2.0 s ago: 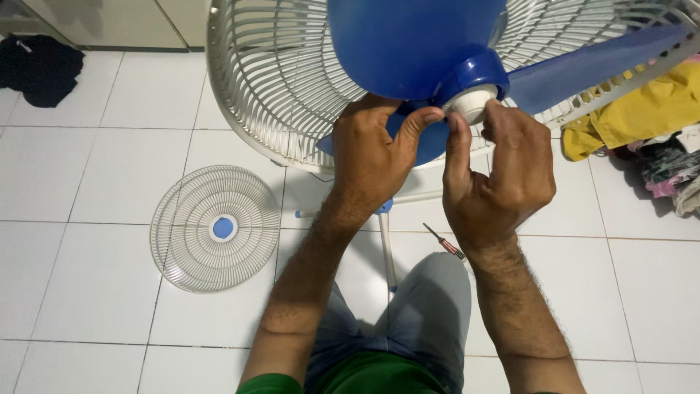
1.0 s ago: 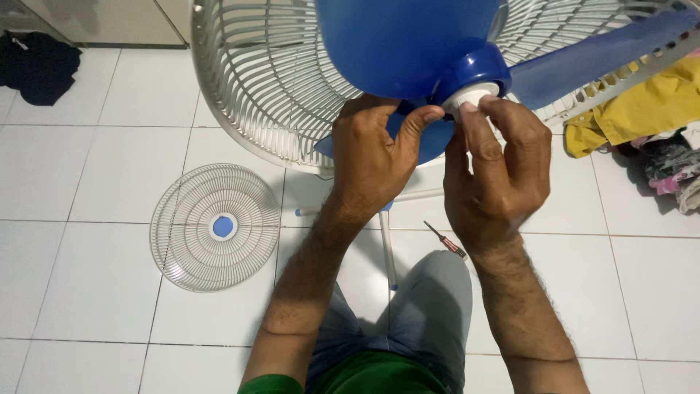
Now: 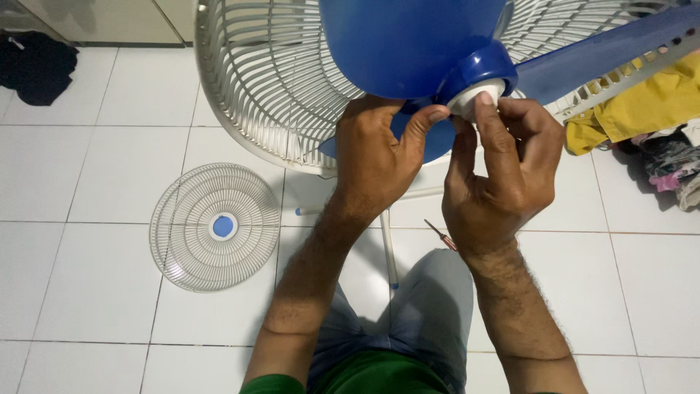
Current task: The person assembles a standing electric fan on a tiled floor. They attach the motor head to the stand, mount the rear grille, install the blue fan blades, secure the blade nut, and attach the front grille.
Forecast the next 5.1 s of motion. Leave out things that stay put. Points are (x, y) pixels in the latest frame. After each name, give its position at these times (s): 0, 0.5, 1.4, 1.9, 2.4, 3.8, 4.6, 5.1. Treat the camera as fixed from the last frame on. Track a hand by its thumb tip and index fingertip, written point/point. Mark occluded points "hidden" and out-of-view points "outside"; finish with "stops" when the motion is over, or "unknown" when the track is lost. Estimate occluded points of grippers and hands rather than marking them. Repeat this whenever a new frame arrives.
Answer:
right hand: (460, 119)/(478, 97) (464, 114)/(494, 103) (459, 122)/(476, 101) (454, 120)/(474, 98) (453, 123)/(479, 104) (456, 115)/(487, 98) (452, 117)/(486, 105) (455, 105)/(496, 95)

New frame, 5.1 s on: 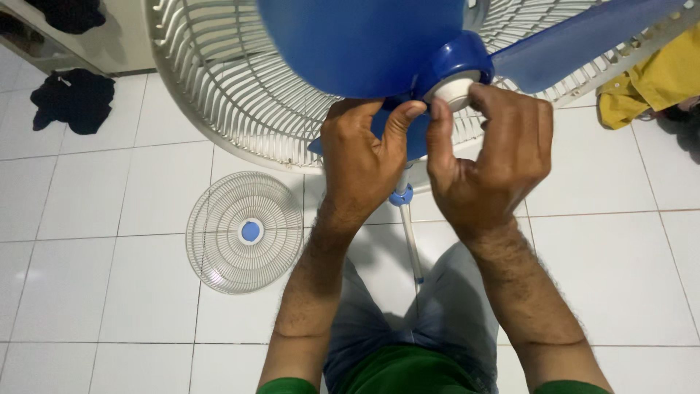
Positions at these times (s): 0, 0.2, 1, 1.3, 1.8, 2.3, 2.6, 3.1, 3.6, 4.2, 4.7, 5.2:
white blade nut: (453, 92) (456, 95) (459, 96) (453, 95) (432, 107) (428, 103) (421, 119) hidden hidden hidden hidden (665, 26)
white front fan grille with blue center cap: (250, 231) (250, 231) (250, 231) (250, 231) (250, 231) (250, 231) (250, 231) (249, 218) (253, 227) (303, 286) (420, 218) (501, 114)
left hand: (422, 103)/(409, 99) (422, 104)/(408, 104) (423, 106)/(411, 105) (423, 105)/(412, 109) (423, 111)/(426, 107) (429, 113)/(411, 95) (324, 205)/(319, 204) (299, 260)/(287, 256) (239, 257)/(235, 254) (115, 286)/(145, 292) (188, 170)/(225, 171) (346, 99)/(263, 22)
right hand: (436, 97)/(476, 83) (438, 106)/(471, 92) (448, 102)/(481, 85) (446, 112)/(473, 91) (463, 121)/(473, 95) (464, 118)/(468, 91) (462, 124)/(451, 103) (487, 173)/(494, 165) (428, 195)/(436, 194) (389, 254)/(392, 212) (518, 207)/(516, 157) (597, 110)/(600, 58)

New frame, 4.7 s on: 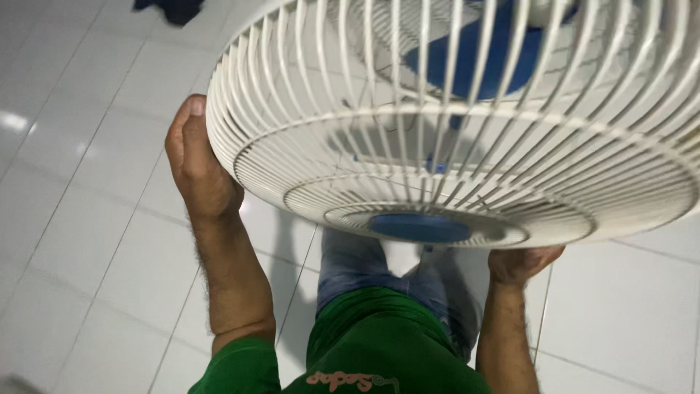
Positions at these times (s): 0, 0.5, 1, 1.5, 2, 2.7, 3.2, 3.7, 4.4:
white front fan grille with blue center cap: (419, 227) (555, 149) (558, 150) (562, 134) (566, 128) (571, 126) (561, 121) (564, 119) (558, 118)
left hand: (192, 105)/(230, 116) (345, 73)/outside (359, 69)/outside (364, 58)/outside (390, 52)/outside (394, 50)/outside (385, 49)/outside (383, 55)/outside (378, 56)/outside
right hand: (537, 251)/(562, 194) (681, 173)/outside outside (699, 155)/outside (686, 157)/outside (685, 156)/outside (679, 149)/outside (681, 151)/outside (670, 149)/(697, 89)

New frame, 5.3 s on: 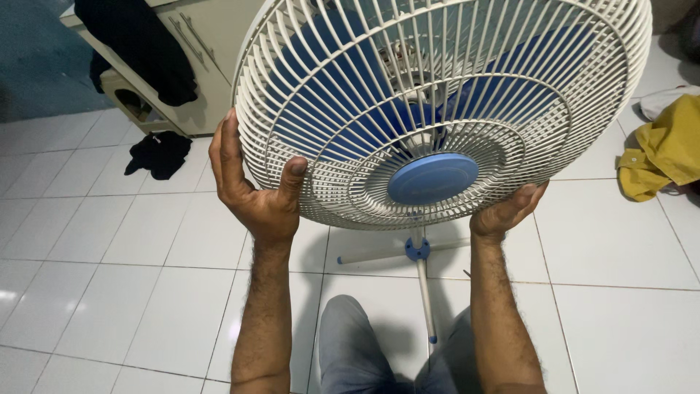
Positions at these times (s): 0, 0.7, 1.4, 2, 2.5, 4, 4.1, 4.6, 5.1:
white front fan grille with blue center cap: (432, 178) (432, 180) (432, 184) (428, 183) (434, 186) (427, 196) stops
left hand: (305, 166)/(235, 122) (299, 167)/(223, 111) (300, 167)/(209, 104) (297, 162)/(219, 99) (300, 164)/(233, 103) (295, 172)/(255, 115) (295, 172)/(257, 117) (297, 164)/(260, 104) (305, 166)/(264, 104)
right hand: (534, 189)/(542, 150) (534, 185)/(528, 149) (538, 187)/(537, 149) (532, 187)/(534, 150) (542, 190)/(531, 152) (689, 86)/(597, 93) (678, 84)/(603, 72) (650, 46)/(586, 44) (613, 9)/(565, 10)

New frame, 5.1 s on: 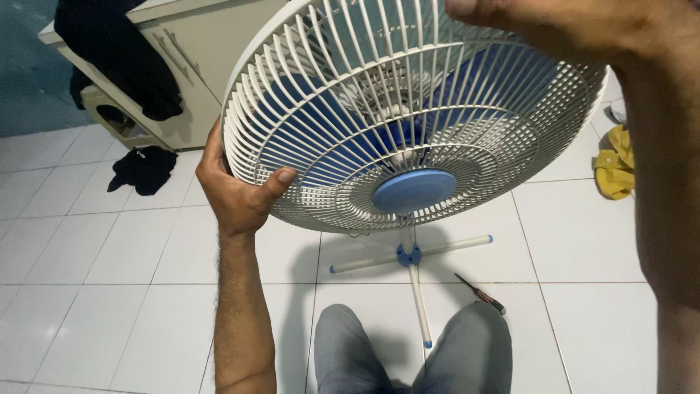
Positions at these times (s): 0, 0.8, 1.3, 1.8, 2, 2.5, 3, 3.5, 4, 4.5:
white front fan grille with blue center cap: (415, 190) (413, 196) (410, 190) (407, 186) (404, 195) (413, 206) (411, 201) (394, 203) (400, 201) (409, 192)
left hand: (291, 167)/(247, 107) (425, 66)/(391, 37) unknown

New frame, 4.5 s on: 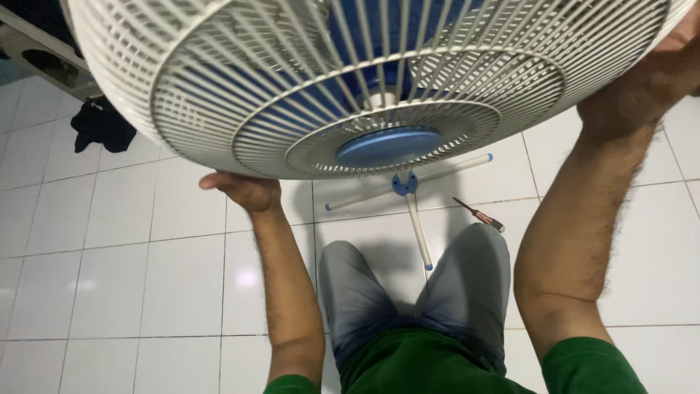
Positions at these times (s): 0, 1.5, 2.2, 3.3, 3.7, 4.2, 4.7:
white front fan grille with blue center cap: (388, 146) (378, 187) stops
left hand: (204, 184)/(224, 123) (293, 263)/(322, 204) (316, 306)/(367, 205) (368, 289)/(378, 222) (593, 315)/(486, 233) (584, 306)/(484, 229) (579, 312)/(480, 219)
right hand: outside (602, 241)/(539, 179) (539, 290)/(452, 198) (562, 316)/(469, 215) (609, 323)/(488, 218) (611, 319)/(496, 225) (602, 314)/(485, 224)

